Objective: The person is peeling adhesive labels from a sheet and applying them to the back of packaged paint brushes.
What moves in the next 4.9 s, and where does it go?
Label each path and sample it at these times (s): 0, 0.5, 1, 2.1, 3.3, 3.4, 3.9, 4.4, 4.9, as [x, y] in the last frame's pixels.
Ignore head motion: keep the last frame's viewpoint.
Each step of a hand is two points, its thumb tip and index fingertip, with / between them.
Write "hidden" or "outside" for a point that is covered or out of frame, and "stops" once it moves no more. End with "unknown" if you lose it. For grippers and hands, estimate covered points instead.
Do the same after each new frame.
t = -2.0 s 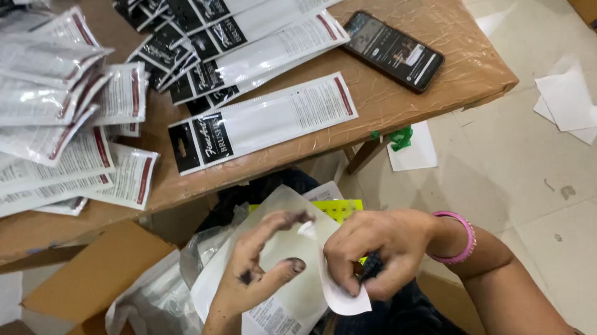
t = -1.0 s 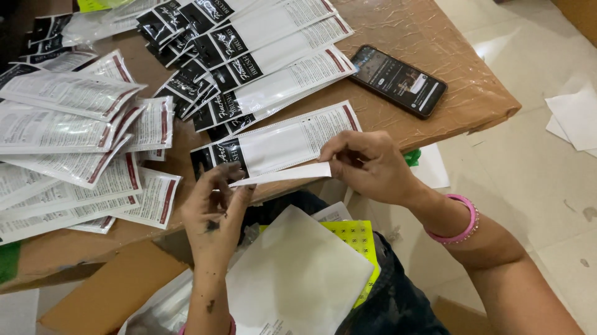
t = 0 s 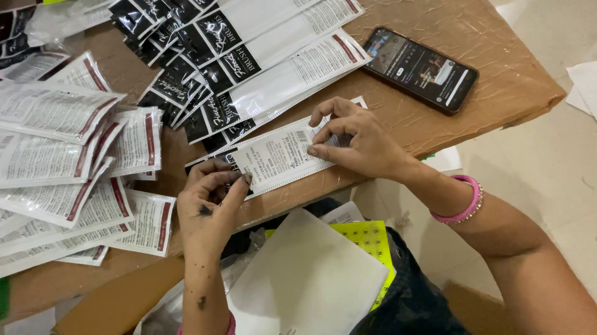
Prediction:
white printed adhesive label (first): [275, 155] [273, 157] [274, 157] [278, 156] [277, 158] [276, 158] [277, 158] [281, 170] [275, 172]
left hand: [244, 181]/[239, 173] [242, 180]/[237, 174] [244, 180]/[239, 173] [247, 180]/[239, 172] [248, 182]/[241, 174] [248, 183]/[241, 175] [246, 186]/[241, 175] [241, 189]/[227, 170] [234, 190]/[227, 175]
right hand: [313, 155]/[315, 147] [313, 154]/[312, 147] [313, 154]/[312, 147] [313, 153]/[315, 146] [314, 154]/[320, 150] [314, 154]/[320, 150] [314, 154]/[319, 148] [317, 156]/[318, 150] [321, 164]/[321, 157]

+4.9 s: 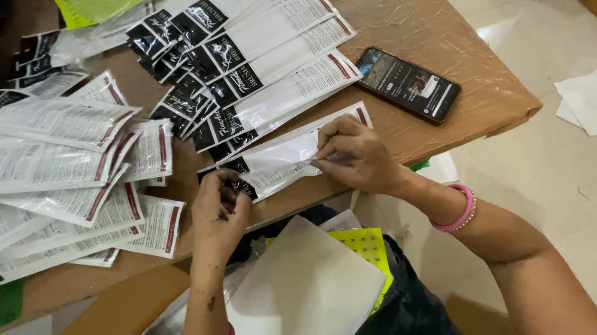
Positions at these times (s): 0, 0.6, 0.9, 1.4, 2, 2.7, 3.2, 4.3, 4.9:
white printed adhesive label (first): [279, 173] [306, 171] [311, 185] [305, 201] [311, 182] [308, 194] [334, 228] [387, 278] [305, 301]
black and white brush pouch (first): [285, 158] [306, 178] [306, 187] [307, 189] [306, 177] [312, 177] [317, 191] [287, 173] [269, 186]
left hand: [240, 192]/[234, 178] [290, 168]/[284, 142] [296, 169]/[286, 149] [312, 167]/[302, 164] [290, 158]/[297, 146] [291, 169]/[288, 169] [291, 174]/[283, 177] [303, 240]/[304, 196] [278, 294]/[267, 275]
right hand: [321, 165]/[321, 158] [332, 176]/[338, 170] [343, 184]/[344, 183] [336, 205]/[346, 202] [340, 190]/[350, 139] [310, 192]/[305, 189] [343, 250]/[333, 245] [391, 273]/[387, 231] [312, 288]/[307, 278]

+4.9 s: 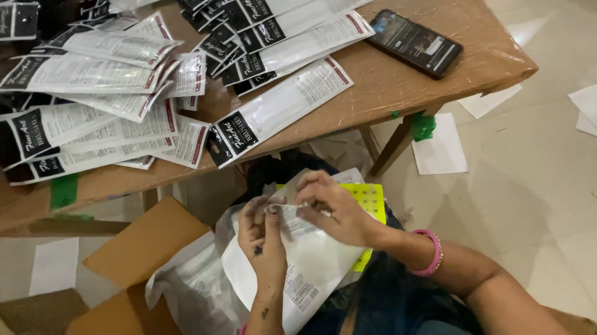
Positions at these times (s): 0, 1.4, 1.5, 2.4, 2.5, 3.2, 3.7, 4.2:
white printed adhesive label (second): [299, 288] [315, 275] [314, 275] [340, 270] [338, 268] [324, 252] [374, 302] [381, 266]
white label backing sheet: [294, 261] [309, 239] [312, 236] [327, 225] [333, 223] [303, 193] [296, 230] [269, 224]
left hand: [275, 211]/[267, 197] [286, 265]/[253, 246] [296, 277]/[255, 255] [307, 277]/[309, 269] [318, 276]/[316, 270] [295, 253]/[291, 238] [228, 255]/[229, 250] [235, 260]/[185, 262]
right hand: [304, 209]/[301, 198] [343, 221]/[333, 196] [330, 249]/[313, 220] [318, 258]/[308, 250] [322, 256]/[311, 248] [321, 208]/[319, 208] [390, 295]/[397, 286] [382, 271]/[383, 264]

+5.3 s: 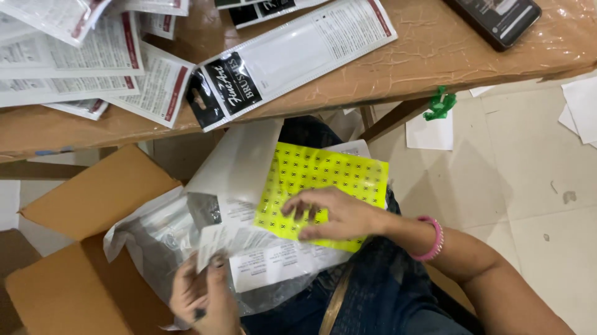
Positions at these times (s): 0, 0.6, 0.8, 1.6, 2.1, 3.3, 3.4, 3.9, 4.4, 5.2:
white printed adhesive label (second): [222, 242] [272, 191] [271, 192] [268, 90] [269, 65] [269, 84] [270, 84] [267, 86] stops
left hand: [214, 264]/[199, 256] [241, 228]/[217, 218] [234, 218]/[216, 197] [230, 107]/[221, 93] [235, 85]/[223, 72] [241, 94]/[203, 67] [241, 96]/[221, 83] [238, 95]/[202, 70] [242, 94]/[223, 86] [241, 96]/[228, 88]
right hand: [302, 239]/[286, 212] [318, 180]/[332, 136] [330, 175]/[331, 162] [325, 63]/[319, 55] [313, 54]/[304, 30] [308, 57]/[320, 22] [308, 57]/[321, 21] [308, 60]/[319, 25] stops

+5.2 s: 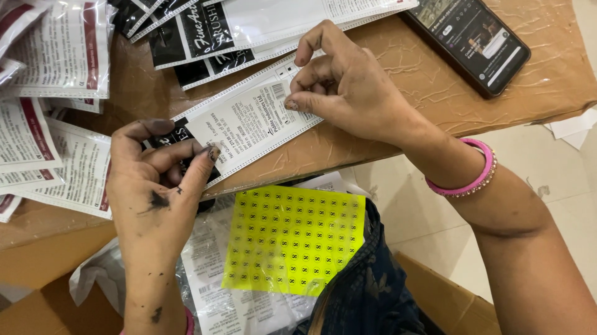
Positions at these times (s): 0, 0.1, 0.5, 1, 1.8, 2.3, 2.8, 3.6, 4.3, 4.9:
white printed adhesive label (second): [243, 123] [243, 122] [242, 125] [244, 124] [251, 116] [263, 146] outside outside outside hidden
black and white brush pouch (first): [247, 118] [247, 118] [247, 118] [255, 121] [242, 136] [241, 166] outside outside stops
black and white brush pouch (second): [282, 20] [282, 20] [282, 20] [282, 20] [282, 20] [282, 20] [282, 20] [258, 75] [259, 125] [256, 127]
neon yellow sticker sheet: [295, 240] [295, 240] [295, 240] [295, 240] [295, 240] [295, 240] [295, 240] [295, 240] [295, 240] [307, 239]
stack of white printed label sheets: [261, 261] [261, 261] [261, 261] [261, 261] [261, 261] [261, 261] [261, 261] [261, 261] [261, 261] [273, 265]
clear plastic bag: [207, 265] [207, 265] [207, 265] [207, 265] [207, 265] [207, 265] [207, 265] [207, 265] [207, 265] [225, 277]
left hand: [209, 155]/[192, 143] [208, 156]/[193, 144] [210, 158]/[187, 145] [219, 142]/[173, 123] [214, 164]/[205, 140] [236, 242]/[214, 218] [246, 223]/[225, 202] [240, 242]/[219, 221] [249, 243]/[238, 233] [250, 253]/[245, 236]
right hand: [288, 101]/[306, 63] [287, 102]/[305, 64] [287, 104]/[303, 65] [269, 96]/[283, 82] [256, 144]/[242, 102] [329, 220]/[298, 203] outside [307, 92]/[296, 87] [314, 165]/[303, 139] [322, 242]/[319, 205]

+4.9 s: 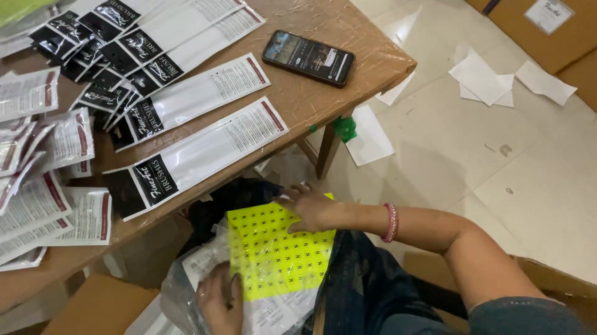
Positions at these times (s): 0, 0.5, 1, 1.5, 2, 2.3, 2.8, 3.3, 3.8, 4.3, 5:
neon yellow sticker sheet: [282, 247] [278, 249] [274, 249] [272, 257] [272, 309] [266, 299] [267, 293] [290, 258] [249, 295] [244, 301] [268, 272]
stack of white printed label sheets: [257, 274] [254, 274] [249, 284] [245, 288] [255, 290] [257, 288] [258, 285] [266, 268] [236, 293] [242, 302] [258, 278]
clear plastic bag: [205, 279] [207, 287] [222, 320] [219, 320] [214, 334] [211, 332] [211, 327] [216, 334] outside outside outside
left hand: [236, 278]/[225, 264] [213, 318]/[191, 314] outside/[201, 332] [208, 317]/[185, 310] [241, 265]/[222, 252] [247, 268]/[227, 255] [242, 264]/[222, 250] [216, 254]/[194, 240] [213, 261]/[206, 259] [242, 225]/[235, 222] [260, 298]/[252, 297]
right hand: [285, 234]/[268, 206] [295, 218]/[290, 191] [291, 201]/[285, 181] [292, 223]/[280, 201] [278, 252]/[267, 250] [296, 226]/[287, 208] [289, 223]/[281, 208] [308, 182]/[305, 181] [278, 207]/[275, 202] [282, 214]/[276, 206] [294, 192]/[290, 190]

